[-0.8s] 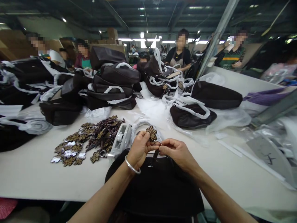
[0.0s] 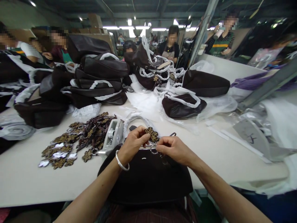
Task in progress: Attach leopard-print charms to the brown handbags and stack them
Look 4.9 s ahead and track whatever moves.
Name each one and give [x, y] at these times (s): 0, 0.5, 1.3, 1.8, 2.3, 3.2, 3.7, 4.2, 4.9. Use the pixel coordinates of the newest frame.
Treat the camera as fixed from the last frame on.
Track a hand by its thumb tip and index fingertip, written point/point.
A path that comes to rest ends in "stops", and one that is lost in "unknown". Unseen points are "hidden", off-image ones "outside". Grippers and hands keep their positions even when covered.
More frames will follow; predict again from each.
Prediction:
leopard-print flower charm with braided cord: [152, 136] [154, 149] [150, 142] [155, 148] [156, 147] [150, 144] [152, 151] [165, 149] [173, 161]
left hand: [152, 134]/[151, 136] [153, 141]/[152, 144] [149, 134]/[147, 136] [148, 136]/[149, 138] [148, 141]/[146, 145] [147, 143]/[143, 148] [150, 140]/[149, 143] [160, 140]/[158, 144] [163, 147]/[158, 145]
right hand: [157, 146]/[158, 150] [157, 140]/[159, 145] [151, 141]/[151, 139] [153, 139]/[154, 142] [153, 138]/[153, 141] [152, 141]/[150, 138] [153, 142]/[152, 144] [174, 139]/[171, 142] [166, 146]/[167, 150]

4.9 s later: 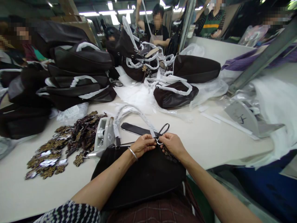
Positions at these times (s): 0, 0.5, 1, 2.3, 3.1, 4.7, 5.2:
leopard-print flower charm with braided cord: [167, 152] [162, 152] [158, 153] [153, 150] [151, 154] hidden [152, 148]
dark brown handbag with white-wrapped handles: [141, 173] [138, 175] [137, 176] [136, 176] [133, 175] [140, 176] [140, 176]
left hand: [156, 140]/[152, 139] [154, 139]/[153, 138] [154, 140]/[153, 139] [151, 139]/[151, 137] [153, 141]/[154, 141] [180, 124]/[177, 114] [178, 121]/[183, 122]
right hand: [160, 138]/[161, 142] [160, 137]/[159, 140] [157, 139]/[157, 142] [152, 139]/[156, 140] [162, 146]/[163, 150] [222, 120]/[226, 124] [180, 128]/[183, 134]

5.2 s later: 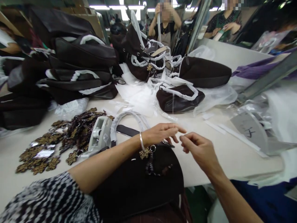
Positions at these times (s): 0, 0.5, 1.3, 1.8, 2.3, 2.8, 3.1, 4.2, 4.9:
leopard-print flower charm with braided cord: [148, 157] [150, 171] [151, 162] [148, 166] [147, 167] [147, 167] [144, 163] stops
left hand: [180, 131]/[185, 132] [153, 147]/[154, 158] [149, 161]/[149, 157] [148, 165]/[149, 159] [147, 165]/[149, 159] [148, 152]/[146, 156] [140, 149]/[141, 154] [145, 153]/[147, 152] [144, 155]/[145, 156]
right hand: [181, 138]/[184, 144] [156, 146]/[155, 145] [157, 155]/[156, 159] [153, 156]/[152, 160] [152, 155]/[151, 160] [150, 154]/[150, 160] [148, 153]/[145, 152] [150, 156]/[151, 161] [150, 155]/[151, 161]

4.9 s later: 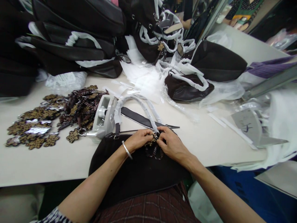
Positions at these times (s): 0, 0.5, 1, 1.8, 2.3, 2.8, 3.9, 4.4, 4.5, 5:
left hand: [154, 138]/[154, 140] [156, 135]/[154, 139] [152, 127]/[151, 130] [156, 129]/[159, 130] [154, 135]/[155, 137] [150, 135]/[155, 130] [160, 134]/[158, 129] [155, 132]/[156, 135] stops
right hand: [159, 139]/[161, 145] [158, 139]/[159, 143] [162, 133]/[162, 133] [163, 132]/[159, 131] [164, 135]/[159, 132] [164, 135]/[159, 132] [163, 133]/[162, 135] [165, 131]/[162, 132] [165, 132]/[161, 134] [164, 131]/[161, 135]

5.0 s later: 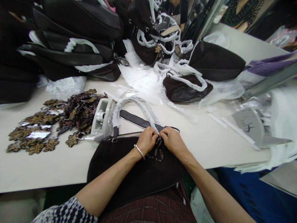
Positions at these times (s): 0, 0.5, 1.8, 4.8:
leopard-print flower charm with braided cord: [157, 149] [160, 143] hidden hidden

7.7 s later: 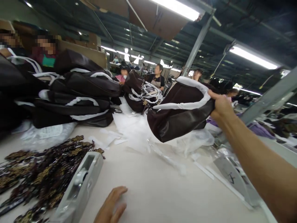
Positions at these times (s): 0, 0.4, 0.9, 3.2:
dark brown handbag with white-wrapped handles: [180, 113] [151, 204] outside outside
left hand: [125, 200]/[127, 185] outside/[107, 194] outside outside
right hand: [205, 91]/[204, 89] [194, 195]/[186, 182] [168, 207]/[166, 210] outside

